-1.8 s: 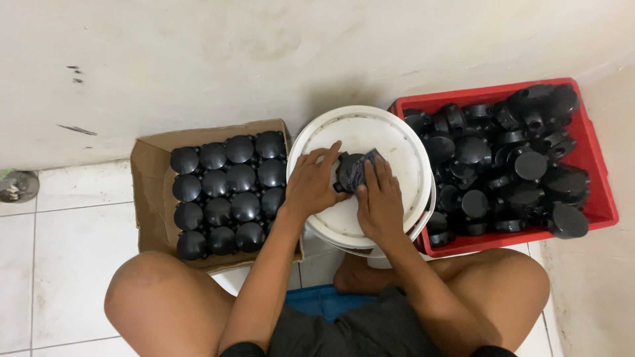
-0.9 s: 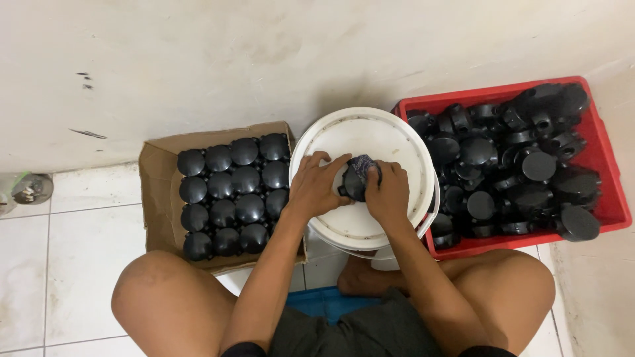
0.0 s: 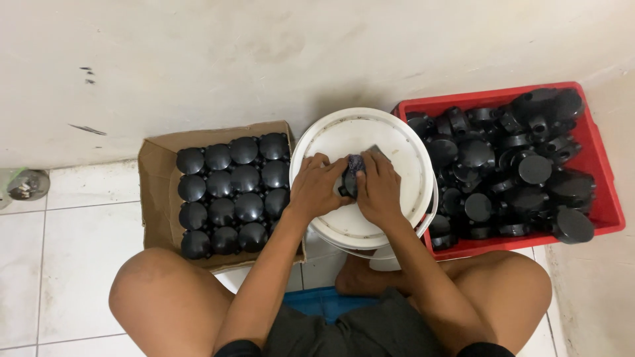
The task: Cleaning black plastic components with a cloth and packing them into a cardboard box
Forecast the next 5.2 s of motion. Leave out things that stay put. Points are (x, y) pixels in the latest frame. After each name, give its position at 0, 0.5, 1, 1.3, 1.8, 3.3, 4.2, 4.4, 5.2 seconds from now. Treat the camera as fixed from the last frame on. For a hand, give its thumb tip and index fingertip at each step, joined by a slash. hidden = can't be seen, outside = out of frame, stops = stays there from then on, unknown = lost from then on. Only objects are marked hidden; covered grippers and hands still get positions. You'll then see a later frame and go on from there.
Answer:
round black plastic junction box: (354, 179) (357, 180) (362, 178) (356, 177) (361, 177) (357, 174) (356, 168) stops
blue-grey patterned cloth: (365, 162) (379, 181) (363, 177) (360, 164) (382, 186) (373, 182) (371, 193) (384, 192) (374, 189)
left hand: (349, 199)/(348, 164) (346, 197)/(349, 159) (337, 190)/(341, 140) (345, 195)/(346, 146) (351, 196)/(357, 157) (360, 195)/(354, 159) (366, 189)/(350, 153) stops
right hand: (361, 171)/(364, 154) (355, 200)/(365, 171) (336, 216)/(339, 184) (353, 179)/(359, 155) (359, 205)/(380, 177) (373, 191)/(379, 173) (375, 187)/(380, 181) (398, 181)/(399, 176) (382, 193)/(379, 183)

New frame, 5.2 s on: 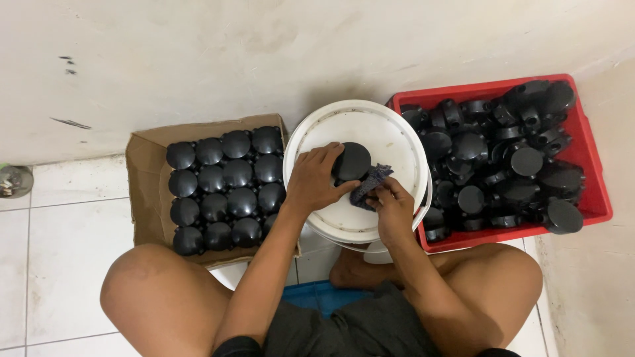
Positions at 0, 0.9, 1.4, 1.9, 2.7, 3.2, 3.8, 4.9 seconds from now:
blue-grey patterned cloth: (369, 185) (391, 170) (357, 158) (362, 170) (368, 185) (367, 181) (384, 169) (377, 151)
left hand: (360, 184)/(343, 147) (358, 195)/(346, 153) (358, 190)/(345, 158) (359, 195)/(357, 152) (355, 192)/(350, 151) (356, 179)/(342, 143) (359, 189)/(354, 154) (359, 179)/(347, 158)
right hand: (377, 189)/(374, 179) (383, 176)/(385, 178) (360, 165)/(362, 154) (373, 185)/(383, 166) (372, 195)/(377, 181) (365, 194)/(363, 187) (382, 169)/(382, 177) (375, 153)/(373, 169)

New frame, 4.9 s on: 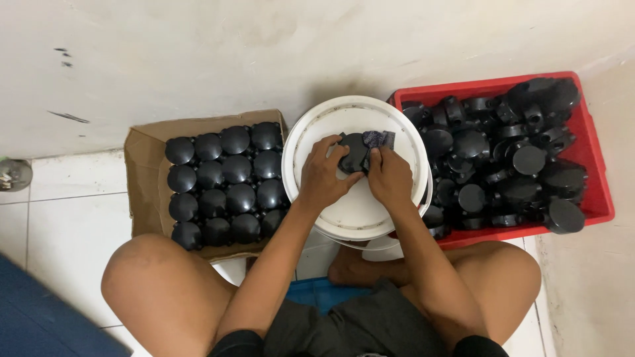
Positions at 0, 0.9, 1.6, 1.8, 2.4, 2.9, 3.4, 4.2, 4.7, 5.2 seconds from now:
round black plastic junction box: (353, 154) (359, 152) (359, 152) (359, 152) (355, 162) (362, 162) (363, 166) (368, 171) (365, 168) (364, 167)
blue-grey patterned cloth: (378, 145) (375, 176) (377, 171) (380, 168) (374, 162) (373, 171) (367, 168) (382, 161) (386, 160) (381, 157)
left hand: (360, 173)/(348, 152) (363, 173)/(348, 153) (359, 172)/(348, 153) (362, 173)/(347, 153) (362, 168)/(341, 143) (357, 185)/(354, 144) (353, 188)/(350, 136) (378, 193)/(363, 153) (371, 180)/(355, 163) (367, 176)/(353, 170)
right hand: (376, 148)/(374, 164) (375, 173)/(376, 184) (373, 166)/(380, 178) (373, 168)/(382, 180) (389, 173)/(383, 150) (372, 185)/(368, 166) (363, 191)/(350, 173) (397, 172)/(390, 149) (394, 175)/(386, 156) (388, 177)/(380, 154)

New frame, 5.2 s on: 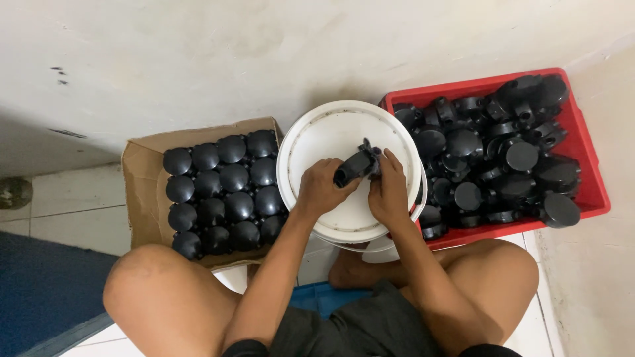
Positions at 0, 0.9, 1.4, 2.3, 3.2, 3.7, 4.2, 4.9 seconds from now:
blue-grey patterned cloth: (372, 159) (355, 167) (358, 161) (375, 177) (382, 167) (380, 169) (361, 165) (364, 161)
left hand: (359, 177)/(344, 172) (354, 180)/(344, 173) (346, 180)/(343, 171) (361, 174)/(343, 173) (364, 192)/(348, 143) (366, 199)/(351, 146) (358, 188)/(344, 145) (350, 186)/(346, 149)
right hand: (380, 177)/(370, 155) (366, 183)/(345, 164) (365, 181)/(355, 149) (366, 169)/(362, 162) (380, 171)/(381, 155) (376, 175)/(376, 161) (363, 181)/(363, 153) (349, 181)/(350, 151)

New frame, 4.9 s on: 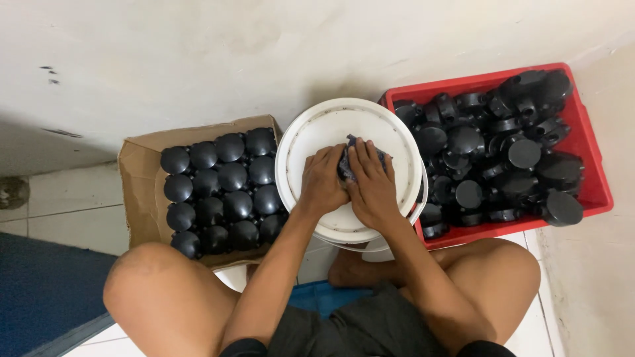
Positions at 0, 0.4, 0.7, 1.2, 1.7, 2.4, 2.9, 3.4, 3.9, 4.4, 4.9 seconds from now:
blue-grey patterned cloth: (363, 158) (375, 160) (360, 158) (362, 158) (373, 158) (377, 156) (362, 158) (364, 157) (379, 163) (390, 166) (385, 168)
left hand: (349, 183)/(345, 145) (359, 186)/(346, 146) (347, 184)/(345, 147) (351, 185)/(344, 146) (352, 184)/(346, 145) (355, 186)/(346, 145) (347, 186)/(346, 147) (352, 182)/(347, 146) (362, 188)/(346, 145) (368, 187)/(341, 141) (352, 169)/(341, 149)
right hand: (349, 177)/(349, 147) (361, 186)/(362, 158) (345, 185)/(344, 155) (350, 180)/(350, 151) (356, 182)/(358, 155) (358, 181)/(363, 154) (343, 187)/(341, 158) (353, 175)/(355, 147) (362, 190)/(365, 163) (373, 186)/(381, 158) (368, 178)/(380, 159)

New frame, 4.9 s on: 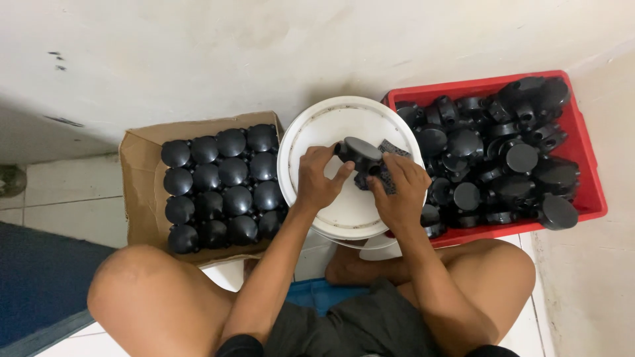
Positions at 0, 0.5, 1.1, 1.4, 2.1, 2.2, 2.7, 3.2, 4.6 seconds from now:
round black plastic junction box: (359, 156) (335, 147) (184, 133) (174, 131) (195, 150) (197, 150) (198, 147) (199, 144) hidden
left hand: (355, 165)/(344, 146) (313, 157)/(305, 143) (161, 130)/(160, 116) (159, 134)/(159, 122) (192, 164)/(189, 161) (193, 162)/(190, 160) (195, 157)/(192, 156) (194, 158)/(189, 154) (343, 142)/(355, 86)
right hand: (370, 175)/(383, 156) (354, 167)/(367, 152) (216, 159)/(214, 132) (197, 153)/(196, 134) (198, 164)/(201, 146) (203, 163)/(206, 147) (201, 164)/(204, 141) (208, 164)/(211, 148) (355, 123)/(373, 88)

